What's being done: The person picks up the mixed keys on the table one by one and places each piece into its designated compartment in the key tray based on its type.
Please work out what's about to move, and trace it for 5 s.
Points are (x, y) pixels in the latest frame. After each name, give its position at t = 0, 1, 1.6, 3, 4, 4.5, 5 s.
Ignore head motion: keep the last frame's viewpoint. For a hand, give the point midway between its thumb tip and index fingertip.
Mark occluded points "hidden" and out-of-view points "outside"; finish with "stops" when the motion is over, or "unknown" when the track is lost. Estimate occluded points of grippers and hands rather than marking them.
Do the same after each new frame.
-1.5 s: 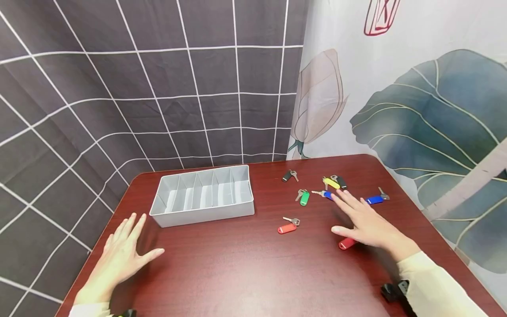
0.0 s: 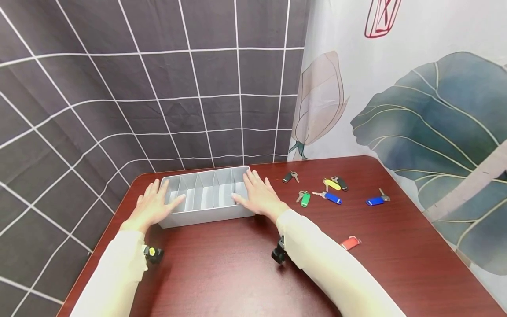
gray divided key tray: (206, 196) (208, 196) (216, 200) (245, 210) (243, 224) stops
right hand: (240, 185) (240, 184) (250, 188) (283, 199) (282, 215) (295, 209) (342, 207)

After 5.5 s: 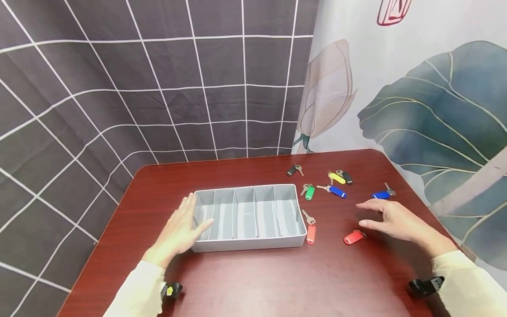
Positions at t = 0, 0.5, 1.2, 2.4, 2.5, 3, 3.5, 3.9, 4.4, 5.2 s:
key with red tag: (355, 237) (355, 237) (354, 237) (352, 230) (352, 229) (350, 226) (348, 222) (345, 216) (337, 208) (307, 193)
right hand: (363, 216) (362, 232) (356, 236) (359, 237) (358, 236) (358, 231) (355, 226) (353, 220) (346, 212) (316, 197)

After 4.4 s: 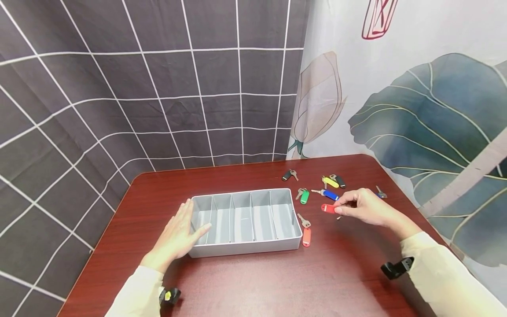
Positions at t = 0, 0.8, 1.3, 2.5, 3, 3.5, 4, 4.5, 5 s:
key with red tag: (330, 210) (301, 195) (284, 199) (275, 209) (277, 210) (278, 222) stops
right hand: (339, 213) (310, 198) (293, 201) (282, 211) (285, 213) (286, 209) (296, 206) (315, 205) (327, 213)

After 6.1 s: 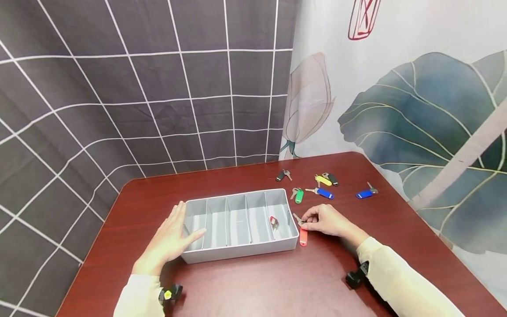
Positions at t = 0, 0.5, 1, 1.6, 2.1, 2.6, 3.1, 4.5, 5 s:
key with red tag: (303, 233) (304, 231) (309, 225) (313, 220) (312, 220) (312, 221) (311, 219) (309, 217) (308, 212)
right hand: (306, 226) (308, 226) (315, 222) (322, 217) (316, 216) (314, 218) (315, 222) (318, 221) (319, 216)

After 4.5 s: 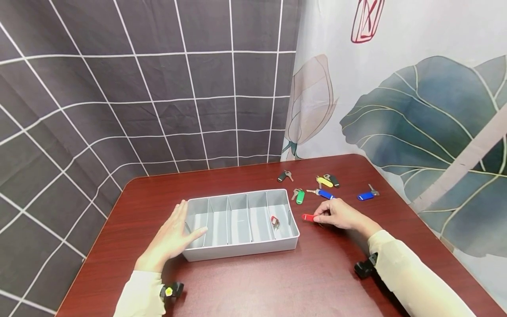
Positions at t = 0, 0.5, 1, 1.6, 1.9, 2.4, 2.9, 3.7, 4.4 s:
key with red tag: (310, 217) (309, 212) (309, 205) (297, 199) (289, 196) (276, 196) (270, 194) (279, 199) (276, 212)
right hand: (318, 222) (320, 216) (318, 209) (307, 201) (298, 199) (286, 198) (279, 196) (288, 202) (289, 202)

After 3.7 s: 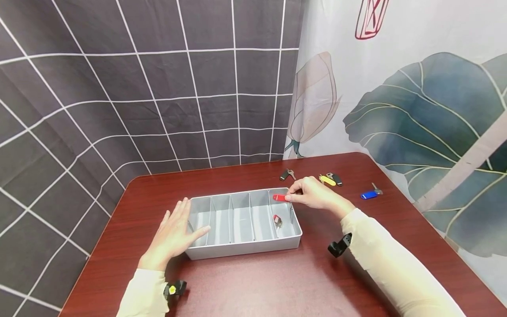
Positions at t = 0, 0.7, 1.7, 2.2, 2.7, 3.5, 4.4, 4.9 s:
key with red tag: (281, 198) (279, 211) stops
right hand: (290, 201) (291, 201) (299, 194) (307, 190) (311, 189) (309, 193) (305, 194) (304, 197)

